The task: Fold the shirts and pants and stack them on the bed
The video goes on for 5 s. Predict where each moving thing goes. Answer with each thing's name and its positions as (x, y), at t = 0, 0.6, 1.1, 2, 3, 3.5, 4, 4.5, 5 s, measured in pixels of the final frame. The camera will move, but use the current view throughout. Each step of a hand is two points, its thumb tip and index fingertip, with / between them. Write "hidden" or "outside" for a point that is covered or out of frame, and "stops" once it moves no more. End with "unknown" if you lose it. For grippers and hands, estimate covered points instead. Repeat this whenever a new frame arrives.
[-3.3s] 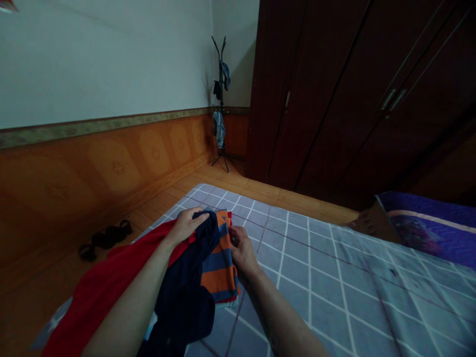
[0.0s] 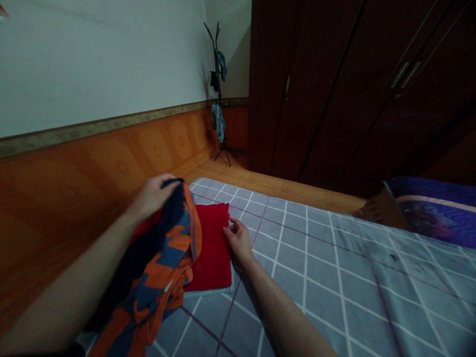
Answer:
red T-shirt with cartoon eyes: (141, 230) (149, 232) (151, 229) (152, 228) (130, 237) (135, 240) (139, 241) stops
navy shirt with light blue trim: (138, 263) (120, 269) (128, 263) (129, 262) (124, 268) (101, 251) (76, 234) (101, 285) (103, 283)
orange and blue striped shirt: (160, 278) (181, 270) (184, 270) (184, 270) (170, 283) (140, 282) (105, 282) (178, 272) (178, 271)
plain red garment: (210, 248) (213, 261) (213, 258) (213, 257) (213, 252) (190, 259) (163, 266) (195, 290) (194, 289)
pale blue shirt: (212, 292) (212, 292) (212, 292) (212, 292) (212, 292) (212, 292) (213, 242) (222, 258) (222, 261)
left hand: (190, 188)/(189, 185) (219, 211)/(222, 210) (223, 222)/(226, 223) (221, 221)/(223, 222) (198, 209)/(194, 215) unknown
right hand: (226, 228)/(225, 220) (224, 240)/(218, 236) (235, 215)/(233, 210) unknown

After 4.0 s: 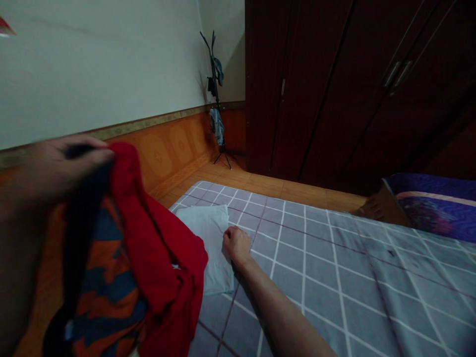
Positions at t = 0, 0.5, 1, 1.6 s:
navy shirt with light blue trim: (80, 238) (104, 288) (106, 286) (109, 286)
orange and blue striped shirt: (108, 283) (179, 274) stops
plain red garment: (164, 268) (196, 292) (195, 291) (195, 285)
pale blue shirt: (212, 243) (221, 261) (221, 265) (221, 275)
left hand: (145, 173)/(148, 180) (220, 211)/(223, 205) (222, 213)/(225, 209) (223, 213)/(225, 213)
right hand: (228, 236)/(224, 237) (212, 252)/(208, 251) (211, 254)/(209, 253) (220, 238)/(213, 233)

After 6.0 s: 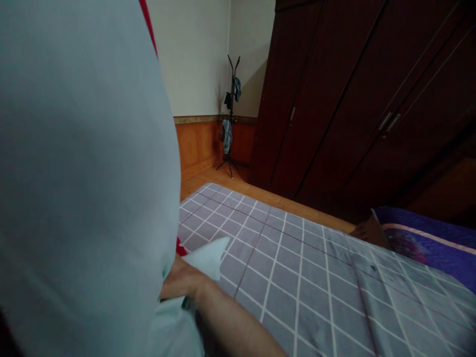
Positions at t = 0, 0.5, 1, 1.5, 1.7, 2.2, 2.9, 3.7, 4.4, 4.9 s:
red T-shirt with cartoon eyes: hidden hidden (179, 215) (169, 231) (175, 219) (173, 225) (164, 235) (230, 253) (268, 267) (269, 267)
navy shirt with light blue trim: hidden hidden (157, 272) (163, 288) (165, 270) (193, 228) stops
orange and blue striped shirt: hidden hidden (192, 261) (200, 263) (197, 249) (161, 263) stops
plain red garment: hidden hidden (179, 285) (150, 256) stops
pale blue shirt: hidden hidden (214, 245) (217, 246) (216, 235) (209, 277) stops

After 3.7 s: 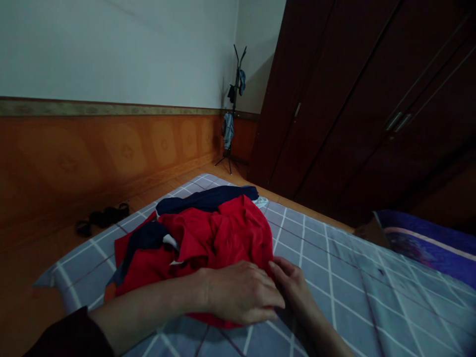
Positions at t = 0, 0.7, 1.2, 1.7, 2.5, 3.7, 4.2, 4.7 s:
red T-shirt with cartoon eyes: (219, 243) (263, 263) (263, 262) (263, 258) (273, 260) (277, 241) (288, 248) (290, 247)
left hand: (275, 322)/(276, 318) (234, 264)/(238, 251) (238, 228)/(238, 235) (240, 219)/(238, 222) (240, 218)/(235, 220) (242, 221)/(239, 222) (247, 229)/(242, 227) (241, 221)/(238, 222)
right hand: (267, 263)/(264, 267) (314, 249)/(324, 242) (282, 266)/(282, 258) (263, 289)/(252, 267) (309, 267)/(305, 267) (301, 267)/(301, 248) (341, 247)/(338, 252) (349, 247)/(350, 256)

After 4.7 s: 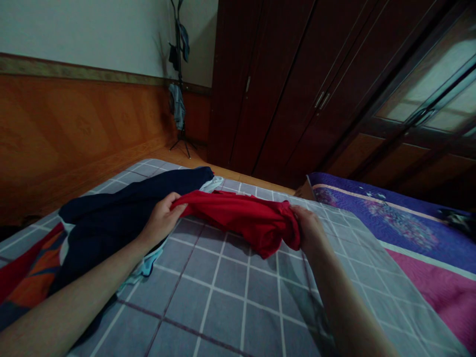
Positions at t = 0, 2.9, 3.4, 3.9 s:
red T-shirt with cartoon eyes: (242, 218) (248, 153) (239, 253) (230, 252)
left hand: (189, 204)/(187, 207) outside/(151, 46) (139, 290)/(141, 304) (173, 211)/(181, 214)
right hand: (286, 206)/(287, 213) outside outside unknown

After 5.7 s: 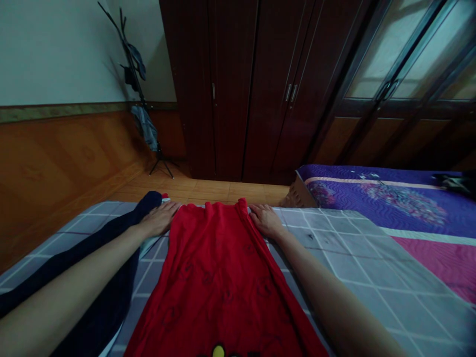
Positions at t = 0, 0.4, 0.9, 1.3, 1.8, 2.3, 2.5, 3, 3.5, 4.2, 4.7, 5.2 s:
red T-shirt with cartoon eyes: (219, 297) (219, 297) (224, 296) (224, 295) (224, 294) (222, 296) (224, 293) (220, 313) outside outside outside outside
right hand: (250, 213)/(248, 208) (251, 210)/(250, 210) (274, 209)/(276, 214) (271, 210)/(274, 216) (279, 211)/(283, 213) (279, 208)/(280, 213) (279, 209)/(281, 214) (304, 240)/(304, 238) outside outside unknown

